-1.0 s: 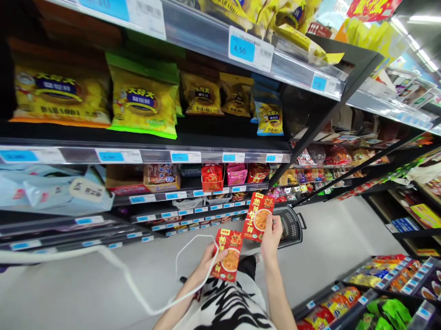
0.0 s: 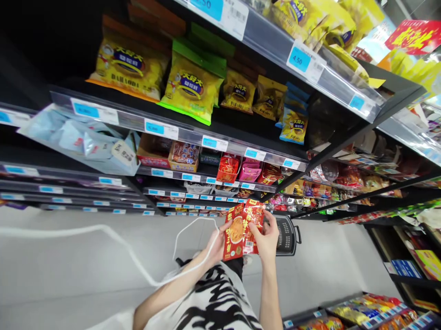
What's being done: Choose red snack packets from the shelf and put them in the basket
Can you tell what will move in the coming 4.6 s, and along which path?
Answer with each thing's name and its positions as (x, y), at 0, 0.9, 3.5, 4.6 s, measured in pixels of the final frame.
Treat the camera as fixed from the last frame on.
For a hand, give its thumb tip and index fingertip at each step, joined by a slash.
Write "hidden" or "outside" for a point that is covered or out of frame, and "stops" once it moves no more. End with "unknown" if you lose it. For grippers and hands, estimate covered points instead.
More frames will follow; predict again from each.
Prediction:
red snack packet with a bowl picture: hidden hidden (221, 233) (261, 232)
red snack packet with a bowl picture: (253, 227) (237, 236) hidden hidden

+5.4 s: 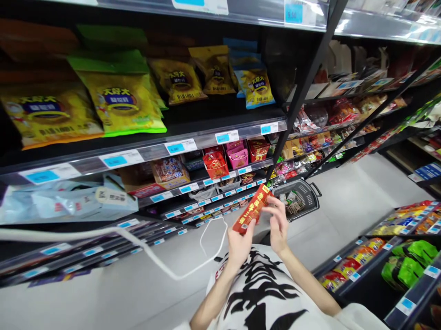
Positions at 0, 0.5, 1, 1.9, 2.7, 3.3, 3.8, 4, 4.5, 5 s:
red snack packet with a bowl picture: (252, 209) (259, 217) (263, 218) (258, 214) (262, 211) (264, 208) (268, 206) (268, 205) (267, 207) (270, 205)
left hand: (254, 220)/(253, 213) (267, 231)/(265, 223) unknown
right hand: (272, 216)/(264, 211) (275, 206)/(271, 214) (280, 207)/(276, 216) (274, 201)/(272, 213) (277, 201)/(272, 210) (279, 199)/(275, 208) (284, 198)/(279, 205) (284, 198)/(278, 204) (283, 200)/(277, 206) (287, 200)/(282, 207)

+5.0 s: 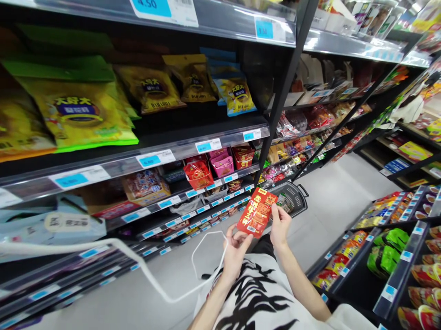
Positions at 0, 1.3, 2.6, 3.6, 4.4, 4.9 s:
red snack packet with a bowl picture: (257, 213) (252, 226) hidden hidden hidden hidden
left hand: (250, 234)/(239, 225) (240, 226)/(244, 223) (243, 239)/(250, 233) (259, 238)/(264, 236) (298, 231)/(299, 228) (337, 220)/(338, 216)
right hand: (273, 205)/(269, 213) (260, 214)/(264, 214) (254, 145)/(247, 143) (275, 248)/(274, 244) (295, 237)/(293, 236) (324, 216)/(321, 218)

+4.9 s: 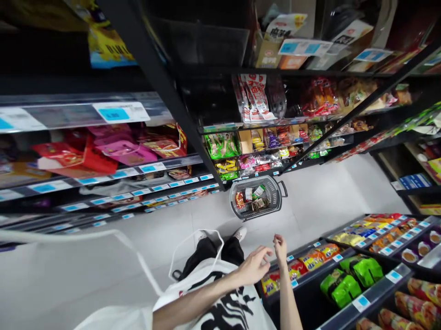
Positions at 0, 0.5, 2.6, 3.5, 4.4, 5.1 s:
left hand: (267, 264)/(273, 257) (250, 232)/(253, 223) (239, 200)/(241, 196) (240, 197)/(243, 188) stops
right hand: (275, 238)/(274, 236) (251, 231)/(250, 229) (239, 198)/(239, 197) (250, 190)/(253, 190) (253, 190)/(249, 191) (253, 190)/(249, 192)

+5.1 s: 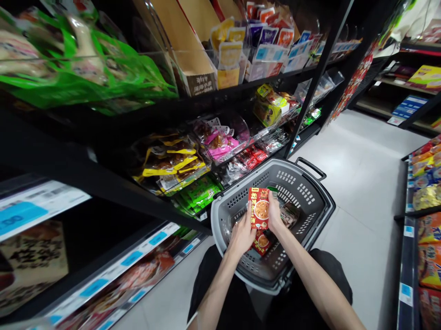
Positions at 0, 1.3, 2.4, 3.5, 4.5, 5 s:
red snack packet with a bowl picture: (259, 208) (258, 208) (258, 207) (245, 206) (255, 200) (254, 200)
left hand: (252, 226)/(249, 201) (251, 226)/(248, 200) (252, 225)/(248, 199) (249, 214)/(249, 207) (258, 219)/(239, 199) (258, 218)/(239, 201)
right hand: (267, 189)/(261, 198) (268, 190)/(261, 195) (266, 190)/(259, 196) (251, 201)/(260, 192) (268, 188)/(264, 192) (267, 189)/(263, 197)

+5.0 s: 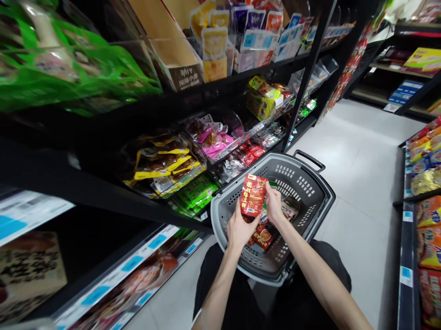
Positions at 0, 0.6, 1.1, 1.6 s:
right hand: (265, 184)/(261, 193) (267, 183)/(261, 191) (267, 182)/(260, 188) (254, 193)/(253, 188)

